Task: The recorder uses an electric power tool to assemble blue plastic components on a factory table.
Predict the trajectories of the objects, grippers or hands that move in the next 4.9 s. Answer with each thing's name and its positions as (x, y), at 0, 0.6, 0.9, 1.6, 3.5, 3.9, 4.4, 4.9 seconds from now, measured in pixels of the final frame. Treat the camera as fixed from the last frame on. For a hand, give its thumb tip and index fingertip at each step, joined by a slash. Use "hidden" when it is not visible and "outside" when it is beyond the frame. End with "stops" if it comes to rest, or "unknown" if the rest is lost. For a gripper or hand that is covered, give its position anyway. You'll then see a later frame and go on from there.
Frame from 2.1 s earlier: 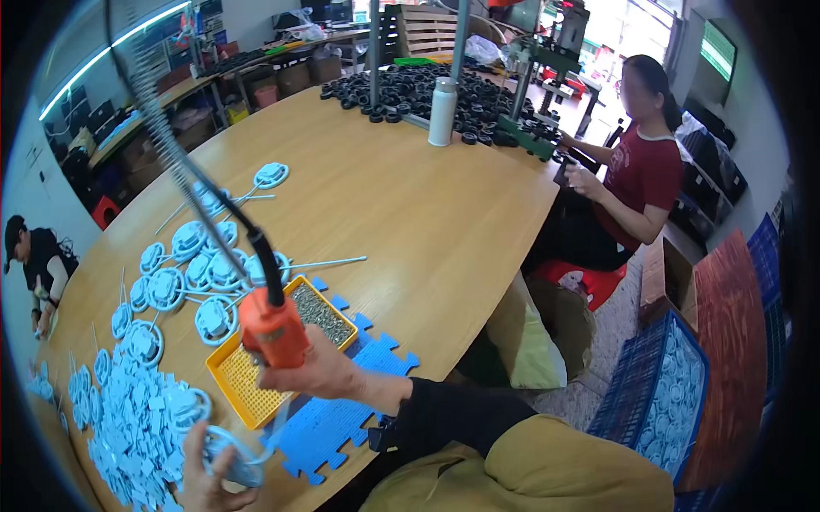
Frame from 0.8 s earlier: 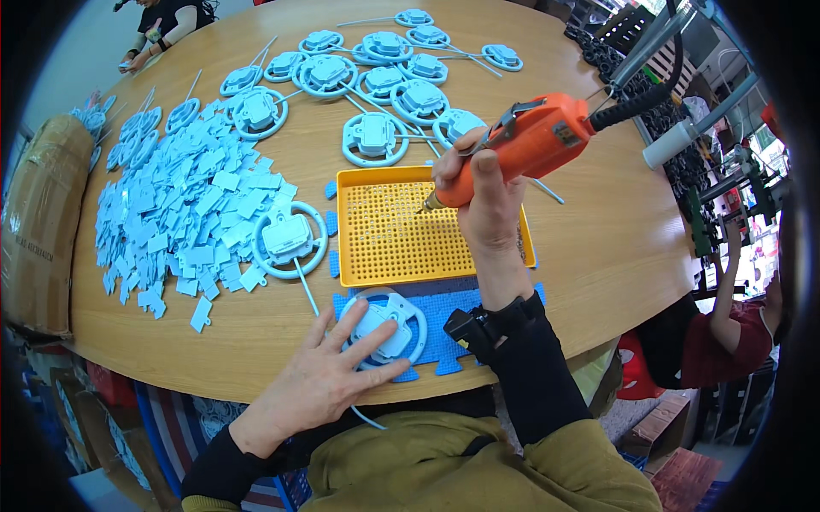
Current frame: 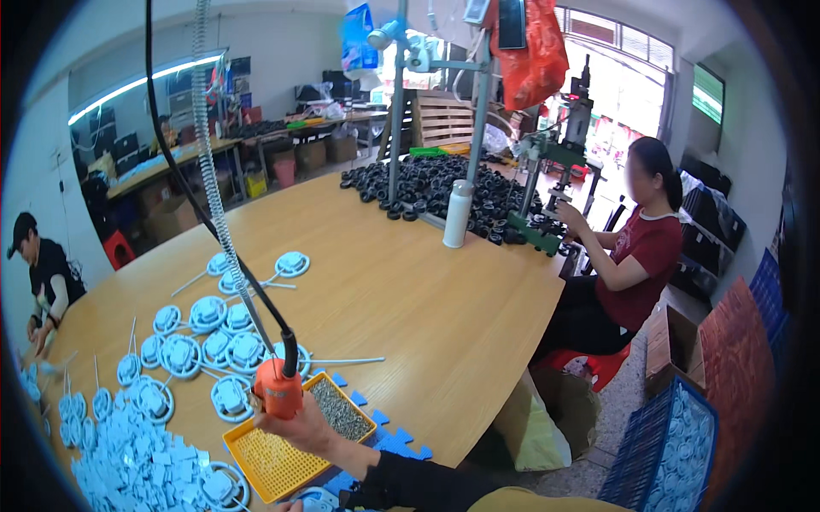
orange electric screwdriver: (278, 388) (301, 472) (346, 438) (309, 471) (274, 404) (275, 487) (287, 476) (555, 287)
blue plastic toy steering wheel: (314, 500) (317, 503) (319, 504) (311, 511) outside outside outside outside
blue plastic toy steering wheel: (223, 486) (223, 486) (223, 486) (223, 486) outside outside outside outside
left hand: outside/(300, 502) outside outside/(287, 490) outside/(296, 501) outside outside/(295, 502) outside/(299, 503) outside
right hand: (252, 418)/(257, 391) (293, 511)/(275, 468) (316, 482)/(303, 463) (307, 511)/(292, 480) (265, 424)/(260, 412) (300, 509)/(264, 486) outside/(267, 497) (525, 306)/(534, 292)

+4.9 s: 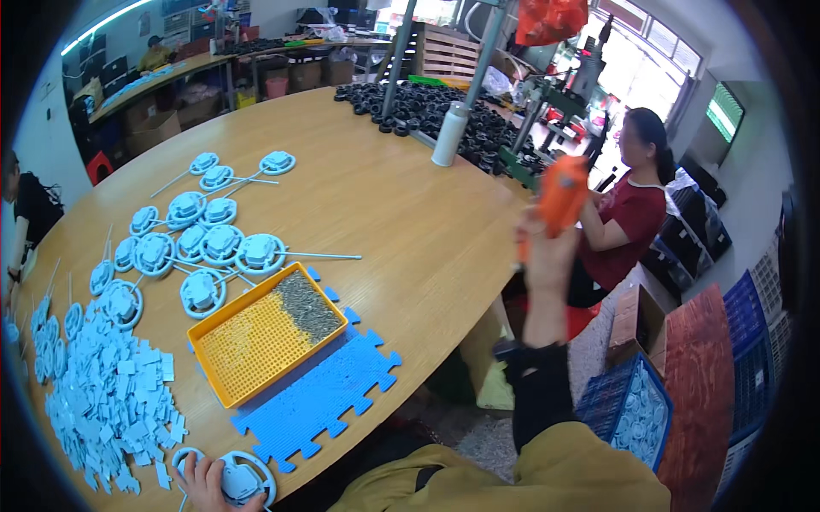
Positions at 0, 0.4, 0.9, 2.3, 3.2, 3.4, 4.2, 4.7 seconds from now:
orange electric screwdriver: (559, 202) (453, 238) (375, 238) (448, 196) (468, 204) (453, 207) (376, 245) (285, 252)
blue plastic toy steering wheel: (187, 466) outside hidden hidden hidden hidden hidden hidden
blue plastic toy steering wheel: (243, 480) outside hidden hidden hidden hidden hidden hidden
blue plastic toy steering wheel: (204, 163) (204, 163) (204, 163) (204, 163) (204, 179) (146, 240) (230, 434) (223, 443)
blue plastic toy steering wheel: (277, 163) (277, 163) (277, 163) (233, 225) (240, 270) stops
left hand: (260, 493)/(223, 461) outside outside (172, 271)/(186, 251) (170, 184)/(166, 185) (102, 270)/(101, 277) unknown
right hand: (527, 213)/(536, 204) (419, 254)/(424, 233) (341, 255)/(343, 239) (430, 204)/(429, 200) (438, 214)/(438, 203) (428, 212)/(419, 206) (346, 264)/(343, 248) (249, 284)/(254, 272)

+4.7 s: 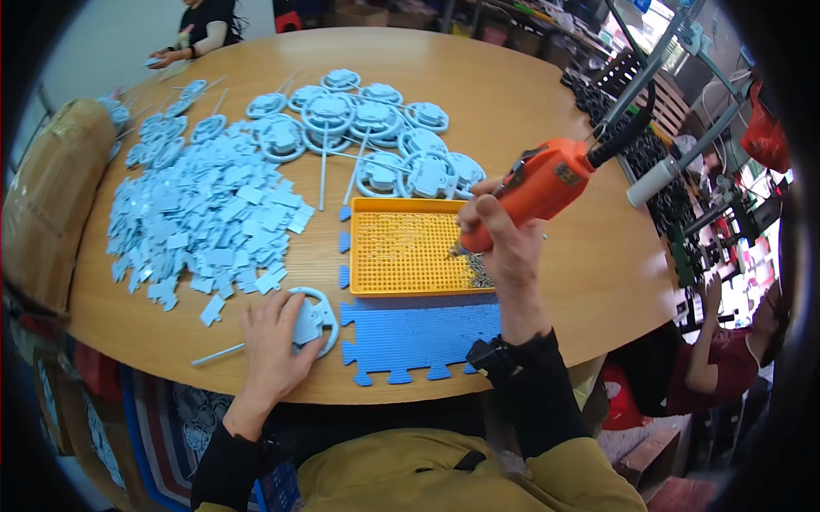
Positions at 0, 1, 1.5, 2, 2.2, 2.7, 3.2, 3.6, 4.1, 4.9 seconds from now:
orange electric screwdriver: (532, 192) (499, 171) (526, 209) (479, 266) (475, 244) (552, 191) (526, 171) (509, 164) (519, 166) (507, 265)
blue plastic toy steering wheel: (307, 323) (395, 332) (396, 330) (395, 331) (395, 327) (301, 324) stops
blue plastic toy steering wheel: (429, 175) (429, 175) (429, 175) (429, 175) (429, 175) (429, 175) (424, 147) (368, 328) (374, 342) (401, 333)
left hand: (318, 341)/(299, 297) (404, 363)/(384, 311) (404, 351)/(381, 307) (406, 350)/(379, 306) (406, 346)/(379, 304) (351, 256)/(354, 198) (420, 166)/(433, 124) (365, 356)/(373, 292) (380, 372)/(371, 318) (412, 351)/(395, 306)
right hand: (481, 197)/(482, 189) (461, 168)/(463, 177) (520, 210)/(492, 188) (430, 302)/(425, 272) (413, 289)/(413, 264) (516, 195)/(505, 189) (485, 170)/(480, 169) (470, 159)/(472, 171) (482, 159)/(481, 161) (420, 305)/(430, 280)

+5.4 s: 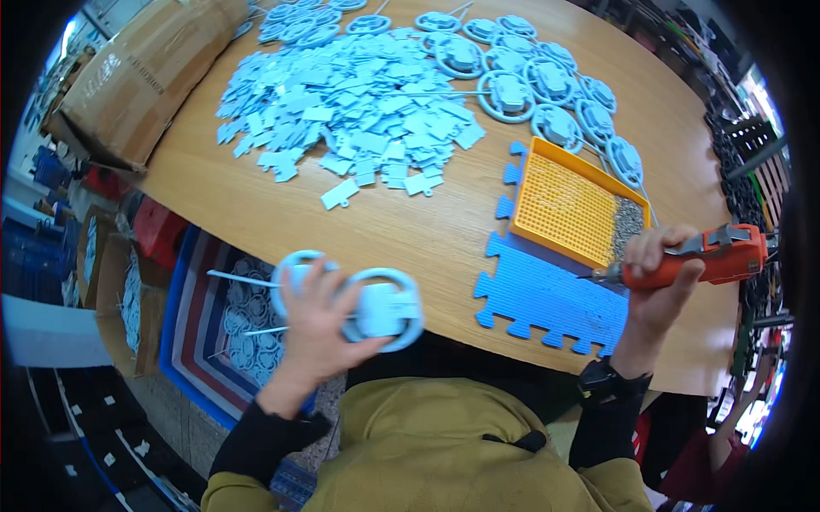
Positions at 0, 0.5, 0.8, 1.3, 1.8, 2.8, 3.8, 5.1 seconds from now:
orange electric screwdriver: (692, 260) (719, 300) (712, 311) (736, 327) (721, 278) (732, 279) (682, 171) (684, 249)
blue plastic toy steering wheel: (624, 161) (624, 161) (624, 161) (624, 161) (624, 161) (519, 50) (509, 282) (536, 288)
left hand: (381, 339)/(363, 283) (316, 323)/(303, 309) (316, 309)/(315, 307) (329, 321)/(329, 317) (357, 304)/(361, 293) (531, 64)/(524, 29) (461, 336)/(506, 320) (530, 311)/(538, 258)
right hand: (704, 272)/(669, 236) (713, 300)/(685, 275) (686, 303)/(674, 283) (723, 311)/(726, 297) (706, 276)/(707, 265) (713, 270)/(712, 254) (663, 149)/(658, 151) (663, 275)/(626, 232)

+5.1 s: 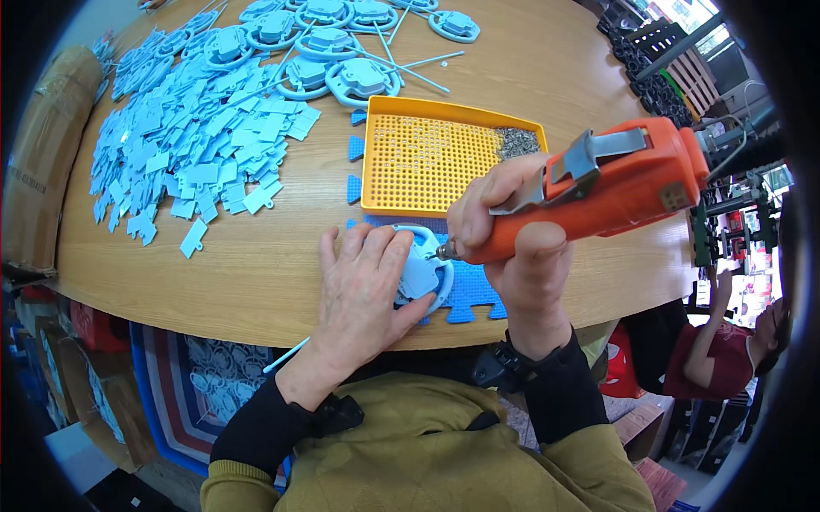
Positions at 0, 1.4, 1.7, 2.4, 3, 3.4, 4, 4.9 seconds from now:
orange electric screwdriver: (589, 188) (549, 79) (553, 82) (605, 273) (594, 235) (571, 230) (642, 328) (518, 443)
blue plastic toy steering wheel: (420, 269) (257, 269) stops
blue plastic toy steering wheel: (363, 79) (326, 77) (301, 252) (414, 270) (420, 267) hidden hidden (414, 263)
left hand: (423, 295)/(409, 237) (325, 95)/(326, 52) (321, 274)/(284, 223) (412, 304)/(394, 253) (417, 296)/(435, 237) (408, 293)/(412, 279) (422, 327)/(424, 318) (395, 387)/(406, 341)
right hand: (553, 246)/(494, 183) (516, 72)/(494, 78) (513, 73)/(494, 78) (573, 383)/(494, 262) (493, 300)/(477, 238) (509, 313)/(537, 211) (605, 447)/(611, 331) outside/(448, 493)

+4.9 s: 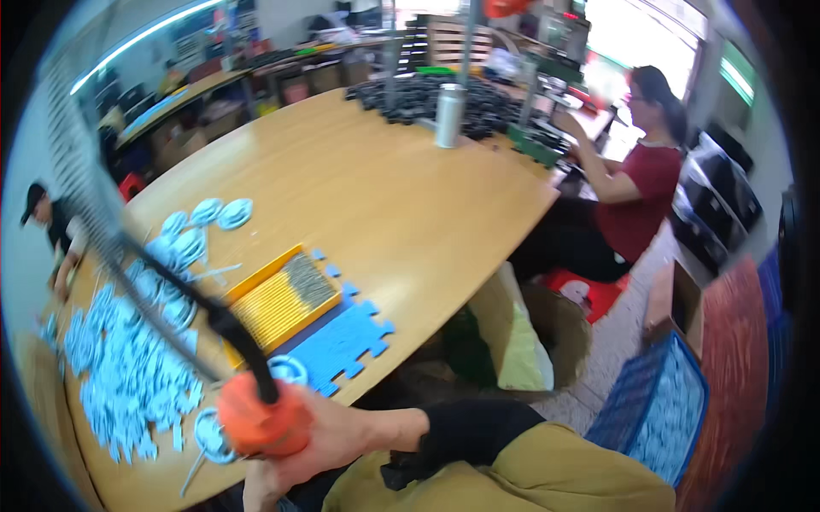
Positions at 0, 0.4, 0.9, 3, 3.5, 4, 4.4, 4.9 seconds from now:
orange electric screwdriver: (263, 413) (316, 371) (276, 331) (269, 297) (275, 243) (274, 205) stops
blue plastic toy steering wheel: (174, 283) (174, 283) (174, 283) (174, 283) (177, 283) (210, 375) (271, 384) (268, 381)
left hand: (319, 453)/(298, 422) (319, 441)/(311, 437) (306, 409)/(273, 381) (218, 479)/(183, 464) (192, 296)/(176, 272) (223, 396)/(209, 367) (272, 422)/(288, 397) (287, 412)/(262, 380)
right hand: (267, 475)/(241, 443) (297, 445)/(270, 416) (267, 388)/(256, 357) (263, 324)/(260, 313) (260, 269)/(258, 267) (253, 221)/(261, 220) stops

